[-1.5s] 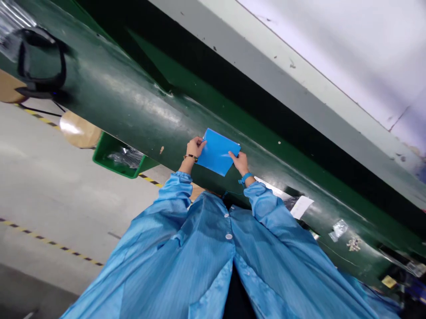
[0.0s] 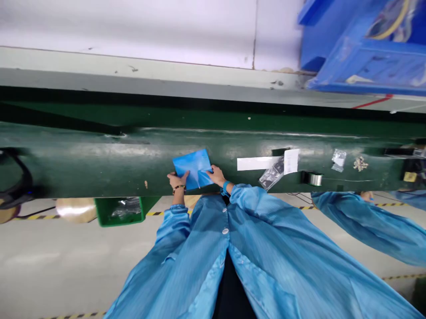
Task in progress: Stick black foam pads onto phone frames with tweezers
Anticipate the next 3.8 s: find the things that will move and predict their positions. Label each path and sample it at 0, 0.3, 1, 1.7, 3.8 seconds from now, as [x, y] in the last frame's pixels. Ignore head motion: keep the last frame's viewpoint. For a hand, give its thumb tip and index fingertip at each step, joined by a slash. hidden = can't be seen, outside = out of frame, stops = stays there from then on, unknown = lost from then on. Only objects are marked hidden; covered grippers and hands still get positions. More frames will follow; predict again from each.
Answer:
blue film sheet with clear backing: [194, 169] [205, 179] [247, 166] [239, 154] [238, 157]
plastic parts bag with paper note: [278, 169] [278, 169] [282, 170] [285, 179] [275, 181]
left hand: [192, 176]/[179, 177] [202, 181]/[197, 182] [244, 164]/[237, 162] [239, 156]/[235, 152] [235, 162]/[226, 149]
right hand: [209, 174]/[212, 174] [218, 178]/[220, 177] [294, 172]/[292, 175] [297, 185]/[293, 184] [284, 185]/[281, 185]

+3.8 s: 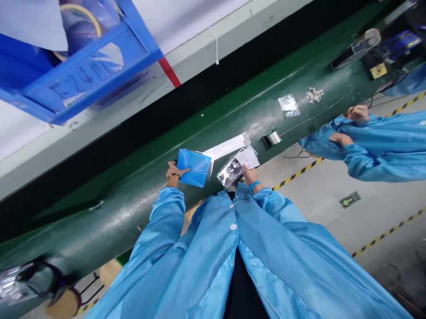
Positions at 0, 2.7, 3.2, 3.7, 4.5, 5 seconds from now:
blue film sheet with clear backing: [194, 167] [177, 191] [174, 191] [166, 196] [139, 248] outside
plastic parts bag with paper note: [237, 167] [221, 149] [224, 149] [220, 151] [163, 103] outside
left hand: [193, 174]/[179, 168] [171, 193]/[172, 192] [169, 192]/[171, 192] [156, 197]/[161, 188] [111, 255]/[126, 229] unknown
right hand: [248, 165]/[248, 166] [231, 143]/[236, 144] [234, 136]/[238, 137] [221, 138]/[227, 137] unknown

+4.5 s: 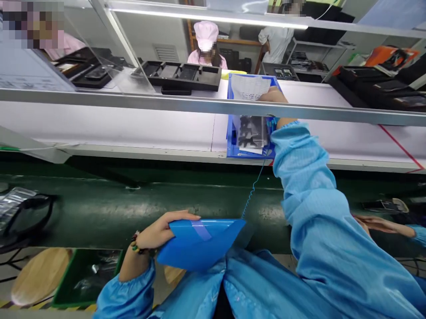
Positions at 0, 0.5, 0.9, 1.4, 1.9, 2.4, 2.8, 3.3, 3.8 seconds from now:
blue film sheet with clear backing: [200, 244] [223, 202] [261, 134] [232, 227] [216, 234] [224, 220] [222, 216] [222, 223] [223, 225]
plastic parts bag with paper note: [252, 165] [250, 122] [250, 122] [250, 122] [250, 122] [250, 122] hidden hidden hidden
left hand: [186, 234]/[199, 223] [233, 169]/[245, 159] unknown

